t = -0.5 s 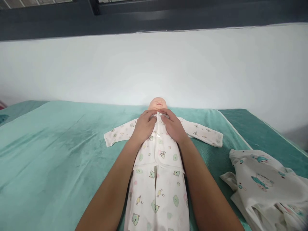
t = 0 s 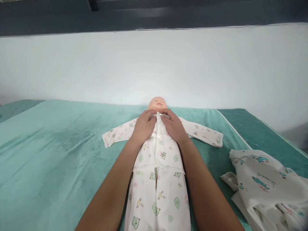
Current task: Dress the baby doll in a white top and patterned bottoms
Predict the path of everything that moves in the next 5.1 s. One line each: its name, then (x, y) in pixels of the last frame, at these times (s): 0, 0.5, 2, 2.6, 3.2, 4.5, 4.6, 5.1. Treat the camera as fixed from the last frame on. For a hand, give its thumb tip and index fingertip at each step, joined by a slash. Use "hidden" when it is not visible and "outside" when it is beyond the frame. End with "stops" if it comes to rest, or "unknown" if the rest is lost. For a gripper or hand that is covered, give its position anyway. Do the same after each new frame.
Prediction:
left hand: (154, 115)/(160, 112) (154, 116)/(161, 112) (153, 124)/(158, 122) (154, 123)/(159, 120) (152, 123)/(160, 119) (151, 129)/(156, 134) (152, 130)/(156, 134) (160, 136)/(156, 138)
right hand: (163, 115)/(159, 113) (163, 116)/(158, 112) (169, 128)/(161, 125) (166, 127)/(158, 124) (165, 127)/(160, 123) (168, 123)/(162, 135) (167, 123)/(162, 136) (163, 126)/(162, 136)

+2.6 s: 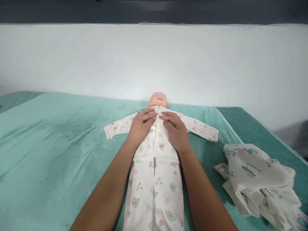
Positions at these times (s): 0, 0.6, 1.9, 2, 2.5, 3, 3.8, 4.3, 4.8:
left hand: (155, 117)/(160, 114) (153, 117)/(161, 113) (152, 123)/(157, 127) (153, 123)/(157, 127) (160, 129)/(157, 130) (157, 125)/(159, 129) (156, 130)/(164, 108) (154, 124)/(162, 113) (153, 118)/(151, 120)
right hand: (166, 121)/(159, 118) (165, 121)/(161, 117) (168, 116)/(162, 128) (168, 117)/(162, 128) (164, 120)/(162, 129) (162, 121)/(161, 131) (163, 125)/(161, 110) (168, 124)/(164, 113) (163, 119)/(159, 119)

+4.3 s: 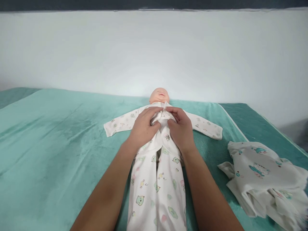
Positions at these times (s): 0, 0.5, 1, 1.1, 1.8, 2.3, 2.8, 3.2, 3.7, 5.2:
baby doll: (159, 123) (159, 123) (159, 123) (159, 123) (159, 123) (159, 123) (159, 123) (159, 123) (157, 124) (168, 125)
white patterned button-up baby top: (160, 130) (159, 130) (152, 131) (145, 132) (183, 116) (185, 131) (189, 117) (195, 125) (188, 126) (132, 137)
left hand: (156, 122)/(164, 109) (154, 115)/(153, 117) (143, 115)/(145, 114) (138, 118)/(141, 116) (141, 113)/(143, 108) (129, 114)/(135, 108) (136, 117)/(140, 110) (133, 120)/(133, 113) (133, 118)/(132, 114) (129, 113)/(122, 105)
right hand: (171, 121)/(166, 110) (164, 116)/(161, 116) (175, 121)/(170, 113) (180, 123)/(175, 113) (177, 116)/(173, 109) (188, 118)/(180, 111) (173, 109)/(167, 106) (177, 109)/(174, 112) (137, 114)/(137, 110) (145, 110)/(145, 110)

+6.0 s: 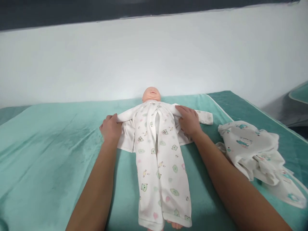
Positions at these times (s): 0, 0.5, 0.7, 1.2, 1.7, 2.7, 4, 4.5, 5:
baby doll: (154, 119) (154, 119) (154, 119) (151, 117) (148, 115) (149, 118) stops
white baby pants with green prints: (160, 164) (160, 164) (160, 164) (160, 164) (160, 164) (160, 164) (156, 165) (157, 166) (157, 171)
left hand: (119, 121)/(118, 114) (119, 122)/(125, 111) (141, 115)/(150, 107) (175, 115)/(178, 112) (168, 107)/(171, 105) (166, 108)/(168, 106) (143, 113)/(139, 117) (141, 114)/(136, 120) (136, 128)/(133, 132)
right hand: (182, 115)/(176, 106) (183, 116)/(182, 107) (182, 114)/(184, 108) (187, 112)/(185, 108) (190, 111)/(188, 106) (188, 108)/(187, 103) (156, 117)/(161, 115) (159, 115)/(172, 120) (166, 120)/(175, 126)

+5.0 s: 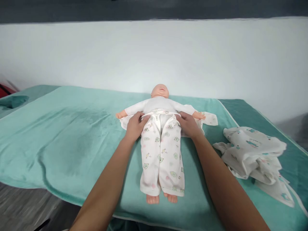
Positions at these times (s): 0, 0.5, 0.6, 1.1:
left hand: (148, 116)/(145, 119) (149, 126)/(144, 129) (148, 123)/(145, 127) (153, 137)/(146, 130)
right hand: (175, 114)/(183, 121) (176, 132)/(180, 135) (176, 130)/(178, 133) (169, 136)/(175, 132)

